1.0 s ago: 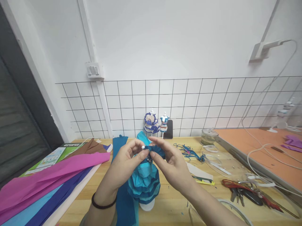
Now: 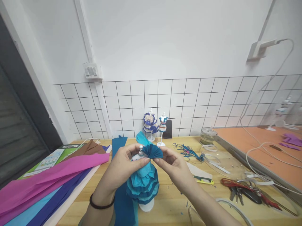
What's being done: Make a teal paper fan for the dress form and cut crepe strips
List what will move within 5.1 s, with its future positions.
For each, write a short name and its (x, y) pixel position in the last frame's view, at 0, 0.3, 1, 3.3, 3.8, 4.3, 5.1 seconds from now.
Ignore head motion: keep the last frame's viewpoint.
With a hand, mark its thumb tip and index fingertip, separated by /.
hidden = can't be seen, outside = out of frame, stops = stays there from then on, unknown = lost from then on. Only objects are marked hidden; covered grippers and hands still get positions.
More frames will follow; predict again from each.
dress form with teal ruffled paper dress: (143, 179) (143, 179) (144, 177) (144, 177) (144, 177) (146, 172) (150, 164)
pleated teal paper fan: (152, 151) (153, 152) (153, 151) (153, 151) (153, 151) (156, 145) (161, 143)
left hand: (150, 159)/(152, 152) (150, 158)/(151, 152) (137, 145)/(142, 137) outside (138, 217)/(136, 206) (150, 192)/(151, 192) (172, 206)/(175, 208)
right hand: (155, 158)/(153, 149) (154, 162)/(152, 153) (166, 165)/(163, 159) unknown

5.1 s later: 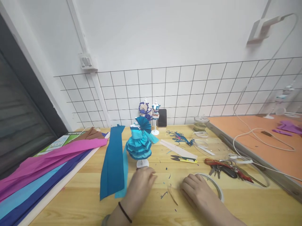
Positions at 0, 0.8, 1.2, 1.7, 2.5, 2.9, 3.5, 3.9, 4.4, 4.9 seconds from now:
left hand: (153, 175)/(156, 177) (165, 179)/(167, 185) (165, 190)/(166, 194) (169, 156)/(168, 164) (168, 190)/(171, 184) (175, 196)/(172, 185) (163, 203)/(163, 179) (160, 205)/(157, 187) (130, 146)/(131, 146) (132, 140)/(133, 141)
right hand: (182, 187)/(184, 195) (183, 185)/(184, 191) (185, 188)/(183, 193) (185, 190)/(184, 196) (183, 193)/(180, 196) (183, 193)/(176, 182) (184, 192)/(176, 179) (184, 187)/(179, 174) (184, 188)/(178, 180) (183, 188)/(179, 184)

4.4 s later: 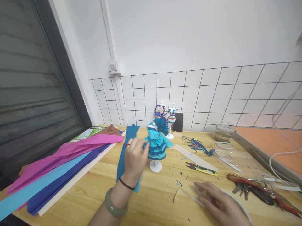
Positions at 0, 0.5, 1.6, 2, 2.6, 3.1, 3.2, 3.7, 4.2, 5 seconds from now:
dress form with teal ruffled paper dress: (155, 146) (155, 146) (155, 146) (155, 146) (154, 146) (148, 136) (148, 136) (157, 140) (163, 145) (158, 141)
pleated teal paper fan: (162, 126) (162, 126) (162, 126) (162, 126) (160, 126) (136, 114) (136, 114) (145, 115) (152, 117) (144, 117)
left hand: (148, 145)/(148, 145) (149, 139)/(150, 140) (147, 145)/(149, 140) (140, 153)/(135, 145) (160, 158)/(157, 163) (158, 155)/(159, 161) (160, 155)/(160, 160) (166, 163)/(167, 165) (171, 172)/(175, 171) (168, 166)/(169, 169)
right hand: (200, 198)/(194, 188) (199, 197)/(194, 192) (200, 195)/(194, 193) (200, 195)/(193, 191) (200, 194)/(193, 191) (200, 195)/(193, 192) (199, 195)/(193, 192) (198, 184)/(192, 182) (169, 160)/(173, 169) (169, 161)/(165, 160)

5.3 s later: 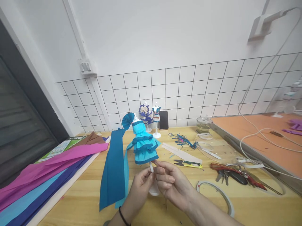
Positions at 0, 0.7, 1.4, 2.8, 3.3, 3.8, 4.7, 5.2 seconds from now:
dress form with teal ruffled paper dress: (144, 147) (147, 149) (150, 151) (139, 149) (149, 155) (154, 158) (153, 158) (137, 149)
pleated teal paper fan: (127, 121) (131, 121) (135, 122) (121, 121) (137, 127) (155, 123) (159, 123) (147, 121)
left hand: (156, 173)/(160, 172) (159, 175)/(163, 172) (160, 177)/(165, 175) (150, 169)/(156, 171) (155, 173)/(156, 164) (156, 178)/(161, 176) (160, 178)/(160, 186) (145, 165)/(146, 168)
right hand: (159, 162)/(161, 167) (161, 161)/(166, 172) (161, 156)/(168, 172) (150, 166)/(156, 183) (166, 157)/(164, 156) (168, 159)/(163, 159) (172, 157)/(163, 153) (161, 161)/(154, 152)

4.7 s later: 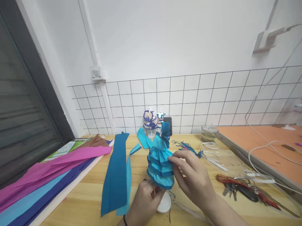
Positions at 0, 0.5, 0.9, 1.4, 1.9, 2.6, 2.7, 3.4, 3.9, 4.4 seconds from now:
dress form with teal ruffled paper dress: (160, 164) (142, 155) (141, 159) (142, 161) (140, 161) stops
pleated teal paper fan: (166, 130) (152, 128) (149, 132) (152, 134) (150, 134) hidden hidden hidden hidden hidden
left hand: (164, 187)/(164, 195) (149, 172)/(149, 175) (150, 171)/(148, 171) (147, 176)/(148, 174) (135, 172)/(139, 169) (128, 161)/(131, 158) (129, 160)/(133, 156) (129, 160)/(134, 156) (129, 162)/(133, 158) (128, 166)/(137, 154)
right hand: (177, 165)/(169, 160) (166, 168)/(159, 159) (158, 185)/(157, 192) (158, 196)/(171, 215) (162, 160)/(160, 161) (140, 126)/(145, 134) (140, 127)/(145, 134) (143, 129)/(148, 138) (142, 128)/(148, 137) (139, 127)/(147, 138)

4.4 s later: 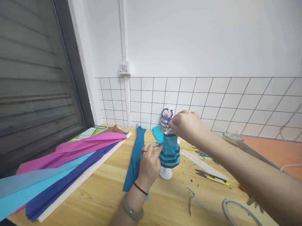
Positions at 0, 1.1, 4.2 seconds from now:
dress form with teal ruffled paper dress: (170, 152) (167, 152) (181, 155)
light turquoise crepe strip: (147, 196) (147, 196) outside
dark teal crepe strip: (135, 157) (133, 159) (138, 168)
left hand: (154, 156)/(164, 146) (140, 153)/(142, 142) outside
right hand: (172, 121)/(179, 133) (171, 123)/(177, 133) outside

